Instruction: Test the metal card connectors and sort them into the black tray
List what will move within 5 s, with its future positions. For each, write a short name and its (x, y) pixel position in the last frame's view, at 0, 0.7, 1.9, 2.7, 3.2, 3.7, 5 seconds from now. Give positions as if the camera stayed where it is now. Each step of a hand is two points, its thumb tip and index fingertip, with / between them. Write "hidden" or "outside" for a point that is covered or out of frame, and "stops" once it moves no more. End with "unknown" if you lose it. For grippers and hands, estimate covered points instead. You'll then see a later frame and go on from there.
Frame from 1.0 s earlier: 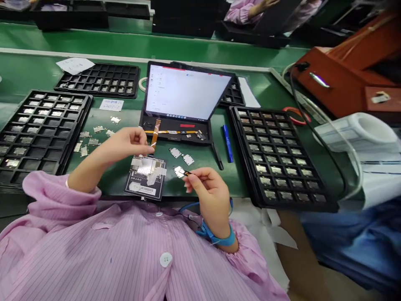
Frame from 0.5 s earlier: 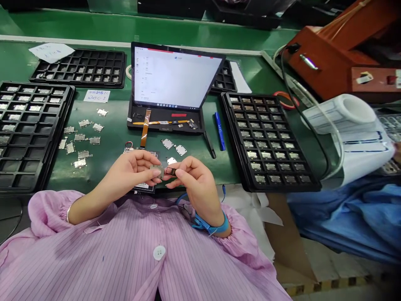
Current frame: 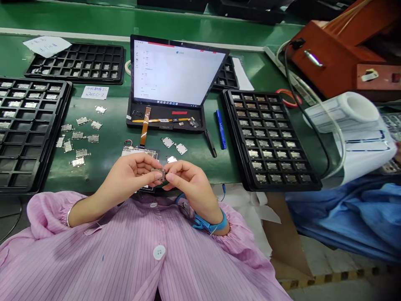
metal card connector: (159, 176) (165, 155) (161, 155) hidden hidden hidden (163, 155)
left hand: (166, 174)/(161, 169) (151, 168)/(155, 159) (150, 168)/(155, 159) (159, 163)/(162, 153) (160, 163)/(164, 155) (157, 162)/(160, 154) (138, 154)/(142, 149)
right hand: (166, 174)/(169, 179) (168, 154)/(172, 160) (163, 151)/(169, 158) (166, 151)/(170, 158) (166, 160)/(168, 158) (160, 164)/(160, 156) (166, 158)/(164, 148)

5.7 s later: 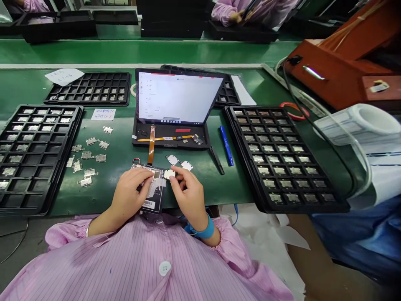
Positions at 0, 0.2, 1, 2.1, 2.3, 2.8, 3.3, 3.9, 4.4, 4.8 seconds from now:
metal card connector: (169, 174) (168, 174) (167, 175) (165, 173) (165, 174) hidden hidden (207, 162) stops
metal card connector: (104, 145) (104, 145) (104, 145) (104, 145) (104, 145) (104, 145) (104, 145) (104, 145) (101, 145) (148, 185)
small black SIM card tray: hidden hidden hidden hidden hidden hidden (181, 188) (211, 160) (196, 163) (161, 185)
left hand: (149, 178)/(155, 175) (148, 177)/(153, 172) (148, 177)/(153, 173) (148, 177)/(153, 173) (148, 177)/(154, 174) (159, 189)/(160, 180) (155, 184)/(155, 186) (126, 166)/(126, 155) (106, 147)/(103, 143) (152, 184)/(144, 181)
right hand: (172, 176)/(169, 168) (172, 176)/(169, 168) (168, 182)/(162, 174) (173, 180)/(161, 177) (173, 179)/(159, 173) (170, 194)/(159, 187) (183, 190)/(183, 197) (211, 162)/(210, 164) (202, 167)/(201, 167) (165, 184)/(168, 188)

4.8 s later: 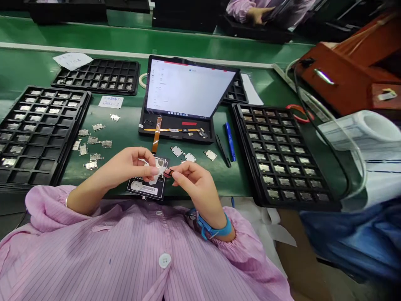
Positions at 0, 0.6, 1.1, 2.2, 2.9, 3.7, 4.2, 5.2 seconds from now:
metal card connector: (157, 171) (162, 183) (162, 188) (173, 164) (172, 164) hidden hidden (171, 164)
small black SIM card tray: (168, 172) (169, 184) hidden hidden hidden hidden hidden hidden
left hand: (160, 170)/(152, 167) (162, 181)/(163, 176) (161, 185)/(160, 176) (158, 173)/(163, 165) (157, 174)/(165, 165) (173, 170)/(176, 162) (174, 166)/(174, 166) (164, 169)/(165, 162)
right hand: (172, 171)/(174, 176) (169, 183)/(176, 187) (161, 187)/(164, 190) (177, 163)/(175, 159) (176, 163)/(174, 159) (179, 164)/(177, 158) (175, 165)/(175, 159) (175, 165)/(174, 161)

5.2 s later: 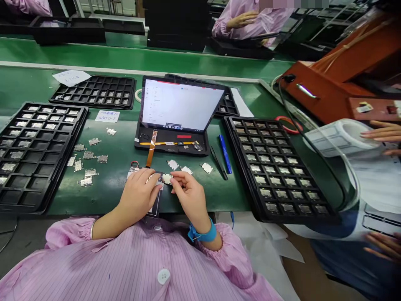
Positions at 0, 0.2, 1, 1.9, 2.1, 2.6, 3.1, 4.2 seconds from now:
left hand: (159, 184)/(161, 177) (159, 184)/(161, 177) (159, 184)/(160, 173) (154, 181)/(159, 177) (153, 181)/(159, 178) (153, 181)/(158, 177) (153, 183)/(158, 177) (149, 189)/(156, 179)
right hand: (171, 179)/(170, 175) (171, 179)/(170, 175) (168, 183)/(166, 175) (169, 184)/(157, 182) (169, 184)/(157, 183) (169, 184)/(158, 183) (170, 184)/(159, 173) (171, 184)/(166, 166)

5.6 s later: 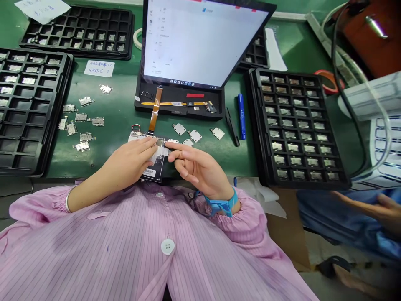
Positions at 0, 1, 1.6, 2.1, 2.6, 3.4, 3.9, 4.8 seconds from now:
metal card connector: (172, 143) hidden hidden (215, 142) stops
metal card connector: (82, 145) (82, 145) (82, 145) (82, 145) (89, 146) (156, 160) (157, 163) (175, 144)
small black SIM card tray: hidden hidden hidden (210, 140) (215, 141) (171, 159) (166, 163) hidden
left hand: (151, 160)/(158, 149) (165, 161)/(166, 160) (175, 156)/(177, 158) (89, 139)/(86, 134) (94, 148)/(88, 145) (154, 158)/(160, 152) (158, 162)/(155, 159) (160, 155)/(164, 145)
right hand: (181, 153)/(169, 145) (169, 166)/(166, 162) (181, 162)/(182, 165) (218, 140)/(220, 141) (211, 144)/(214, 144) (173, 156)/(174, 156) (166, 161)/(169, 161) (179, 141)/(179, 140)

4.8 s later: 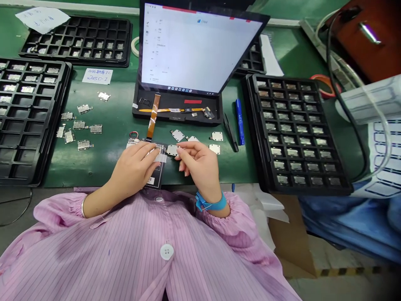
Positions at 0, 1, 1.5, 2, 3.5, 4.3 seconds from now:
left hand: (157, 162)/(161, 151) (157, 162)/(160, 151) (157, 162)/(160, 151) (157, 162)/(160, 151) (169, 152)/(172, 149) (154, 160)/(158, 148)

